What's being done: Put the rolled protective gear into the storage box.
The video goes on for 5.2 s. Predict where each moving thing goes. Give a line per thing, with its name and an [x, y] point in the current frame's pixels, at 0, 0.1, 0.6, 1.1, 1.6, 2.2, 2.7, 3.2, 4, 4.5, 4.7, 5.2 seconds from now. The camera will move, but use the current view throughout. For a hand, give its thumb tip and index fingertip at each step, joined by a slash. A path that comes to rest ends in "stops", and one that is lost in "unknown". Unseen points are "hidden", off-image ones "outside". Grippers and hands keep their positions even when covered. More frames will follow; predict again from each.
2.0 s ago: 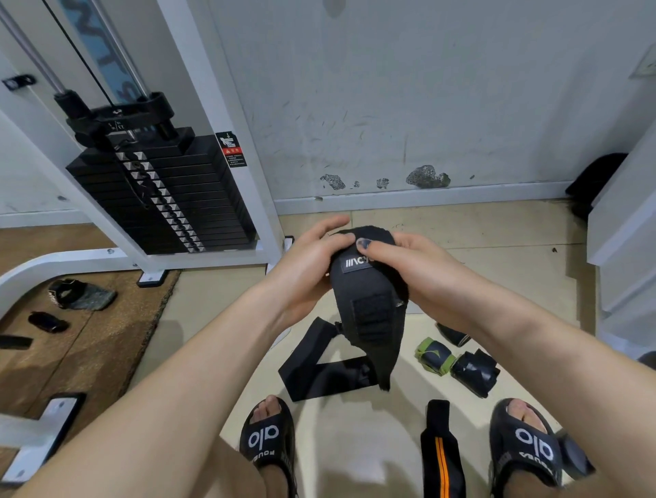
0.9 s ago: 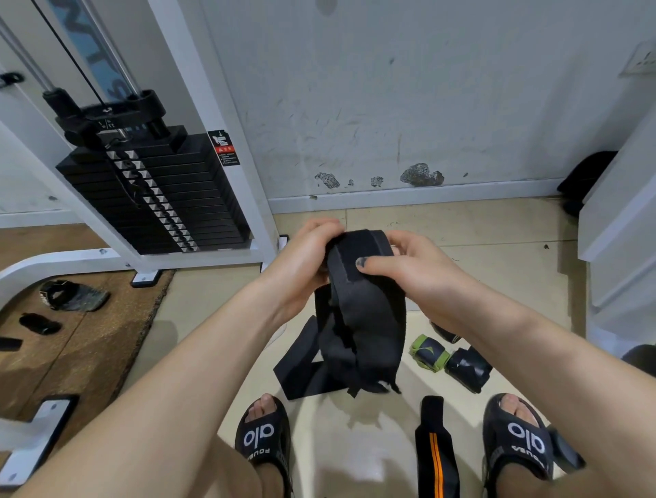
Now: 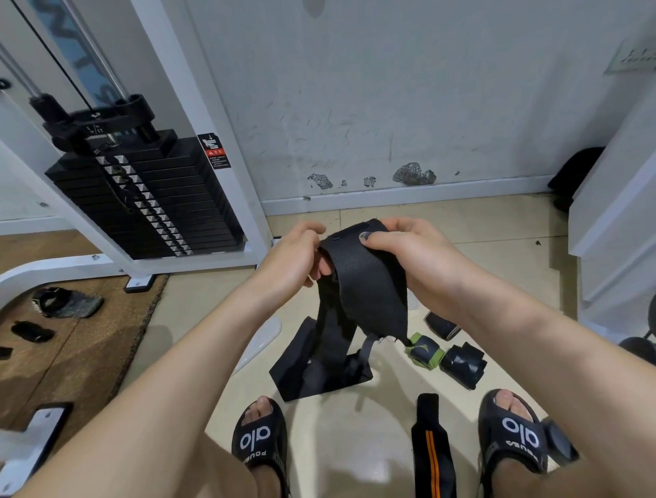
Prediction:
black wrist wrap bundle with white logo: [359, 287] [364, 287] [354, 285] [340, 294] [336, 284] [355, 288] [352, 285] [358, 285] [358, 283] [358, 282] [356, 283] [345, 284]
left hand: [309, 240]/[327, 230] [312, 253]/[330, 232] [324, 251]/[326, 258] [322, 243]/[338, 238] [328, 236]/[342, 228] [324, 216]/[341, 223] [338, 231]/[342, 218] [342, 234]/[350, 214] [340, 235]/[352, 223] [346, 229]/[350, 224] [339, 233]/[346, 232] [334, 237]/[340, 222]
right hand: [361, 239]/[361, 241] [364, 242]/[357, 243] [362, 263]/[364, 218] [349, 260]/[345, 232] [340, 252]/[349, 242] [350, 241]/[348, 232] [357, 235]/[356, 227] [362, 233]/[357, 218] [360, 226]/[356, 217] [356, 230]/[357, 216] [355, 228]/[356, 220] [346, 224]/[340, 226]

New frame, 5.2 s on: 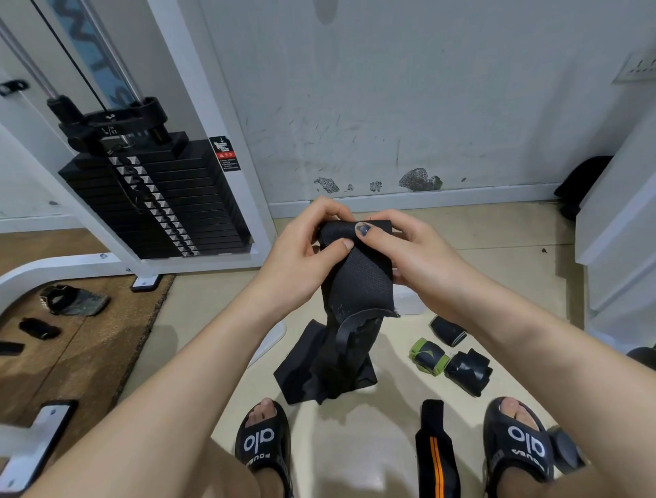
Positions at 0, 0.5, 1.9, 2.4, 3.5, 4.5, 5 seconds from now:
black wrist wrap bundle with white logo: [357, 287] [364, 278] [361, 273] [359, 262] [359, 268] [361, 261] [352, 261]
left hand: [347, 241]/[353, 227] [352, 237]/[358, 216] [347, 243]/[352, 227] [346, 222]/[357, 232] [348, 208]/[361, 225] [334, 208]/[375, 232] [341, 226]/[348, 227]
right hand: [359, 228]/[353, 230] [365, 237]/[363, 221] [370, 228]/[363, 229] [368, 249]/[366, 223] [361, 256]/[358, 225] [361, 244]/[363, 217] [351, 247]/[355, 213]

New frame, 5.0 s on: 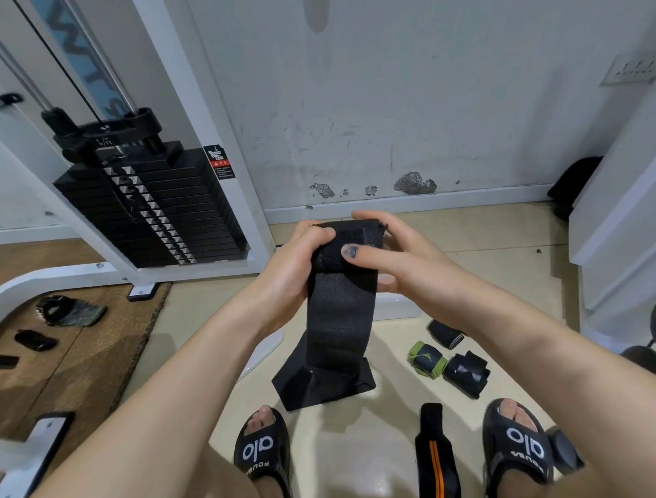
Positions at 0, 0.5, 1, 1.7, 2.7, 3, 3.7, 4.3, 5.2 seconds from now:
black wrist wrap bundle with white logo: [344, 267] [355, 265] [345, 262] [355, 259] [349, 257] [345, 258] [342, 257] [327, 240] [346, 233]
left hand: [333, 233]/[340, 234] [338, 218]/[357, 233] [336, 240]/[342, 235] [334, 220]/[368, 239] [333, 219]/[366, 240] [331, 234]/[343, 235] [333, 222]/[359, 237] [325, 225]/[314, 217] [364, 252]/[348, 215]
right hand: [343, 254]/[346, 220] [351, 252]/[349, 228] [343, 263]/[347, 224] [348, 257]/[354, 219] [341, 266]/[344, 226] [344, 277]/[347, 225] [349, 261]/[348, 223] [351, 268]/[368, 228] [368, 235]/[366, 226]

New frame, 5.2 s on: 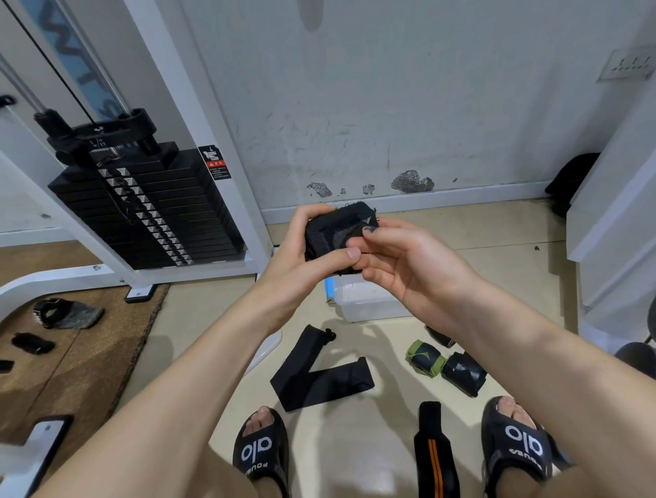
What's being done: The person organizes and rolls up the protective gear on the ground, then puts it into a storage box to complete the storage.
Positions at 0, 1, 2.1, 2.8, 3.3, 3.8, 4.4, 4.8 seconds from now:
black wrist wrap bundle with white logo: [339, 233] [406, 308] [485, 346] [488, 357] stops
plain black wrist wrap: [297, 387] [297, 387] [287, 388] [293, 398] [290, 400] [330, 357] [337, 322] [315, 327]
black wrist wrap with orange stripes: [436, 462] [436, 462] [436, 462] [438, 473] [438, 483] [407, 444] [398, 368] [362, 401]
left hand: [358, 252]/[342, 215] [408, 275]/[406, 284] [382, 392]/[371, 366] [373, 414]/[370, 398] [380, 425]/[371, 407] [373, 379]/[376, 378] [353, 328]/[340, 331] [317, 349]/[318, 343]
right hand: [362, 235]/[360, 225] [406, 270]/[403, 279] [482, 356]/[497, 343] [431, 403]/[427, 386] [430, 417]/[427, 398] [399, 371]/[395, 366] [389, 281]/[379, 280] [336, 304]/[326, 302]

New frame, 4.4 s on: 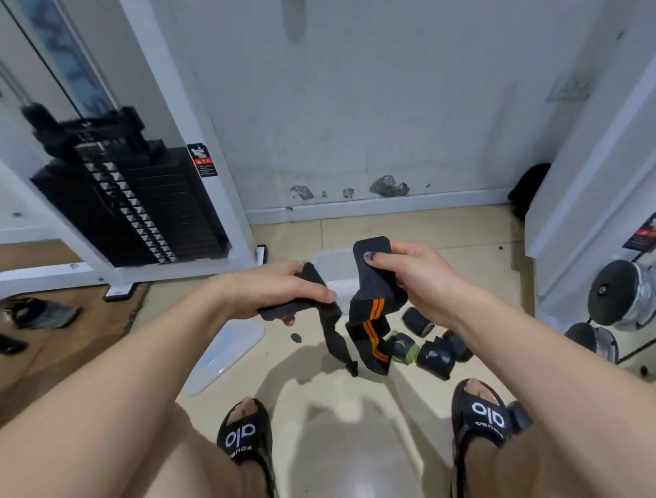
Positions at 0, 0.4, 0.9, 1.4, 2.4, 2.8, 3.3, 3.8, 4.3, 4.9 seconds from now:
plain black wrist wrap: [320, 303] [297, 305] [293, 301] [298, 256] [332, 296] [342, 282] [338, 294] [345, 297] [329, 278] [360, 269]
black wrist wrap with orange stripes: [371, 318] [344, 350] [337, 327] [322, 302] [354, 241] [306, 299] [354, 209] [331, 199] [287, 193] [294, 241]
left hand: [335, 297]/[323, 301] [303, 317]/[304, 311] [285, 275]/[280, 255] [294, 244]/[301, 215] [323, 282]/[333, 271] [341, 272]/[338, 269] [343, 276]/[347, 270] [354, 261]/[347, 267] [323, 236]/[329, 225] [273, 213]/[283, 200]
right hand: [365, 257]/[357, 257] [319, 277]/[310, 276] [313, 279]/[304, 282] [324, 238]/[314, 239] [354, 196]/[350, 195] [350, 191]/[347, 188] [362, 190]/[362, 197] [335, 188]/[328, 195] [329, 220]/[327, 227] [359, 210]/[352, 213]

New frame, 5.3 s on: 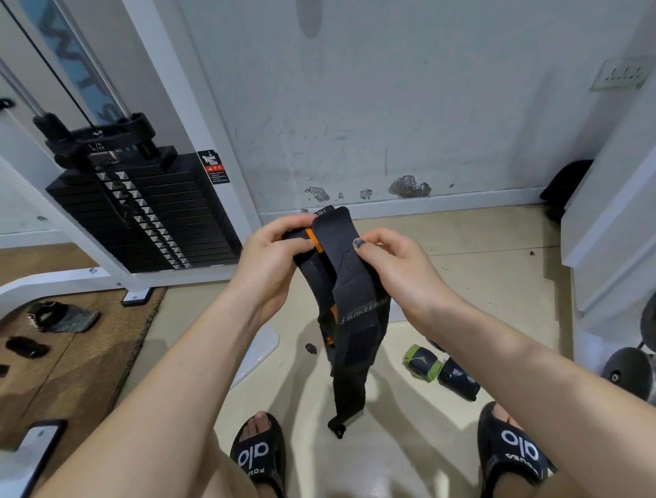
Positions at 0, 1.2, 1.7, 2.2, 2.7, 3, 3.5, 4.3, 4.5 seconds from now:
plain black wrist wrap: [359, 313] [353, 312] [356, 314] [345, 309] [342, 311] [349, 304] [335, 307] [350, 308] [345, 315]
black wrist wrap with orange stripes: [320, 275] [317, 261] [313, 261] [321, 338] hidden hidden hidden hidden hidden
left hand: [309, 251]/[318, 227] [322, 229]/[331, 208] [320, 236]/[324, 210] [304, 224]/[305, 215] [304, 226]/[309, 221] [318, 227]/[316, 213] [317, 224]/[322, 216] [319, 228]/[322, 225] [311, 244]/[320, 223]
right hand: [356, 241]/[353, 254] [351, 242]/[351, 261] [350, 245]/[352, 263] [329, 262]/[336, 268] [330, 267]/[329, 275] [340, 260]/[336, 268] [333, 262]/[326, 266] [338, 258]/[332, 264] [334, 271]/[323, 272]

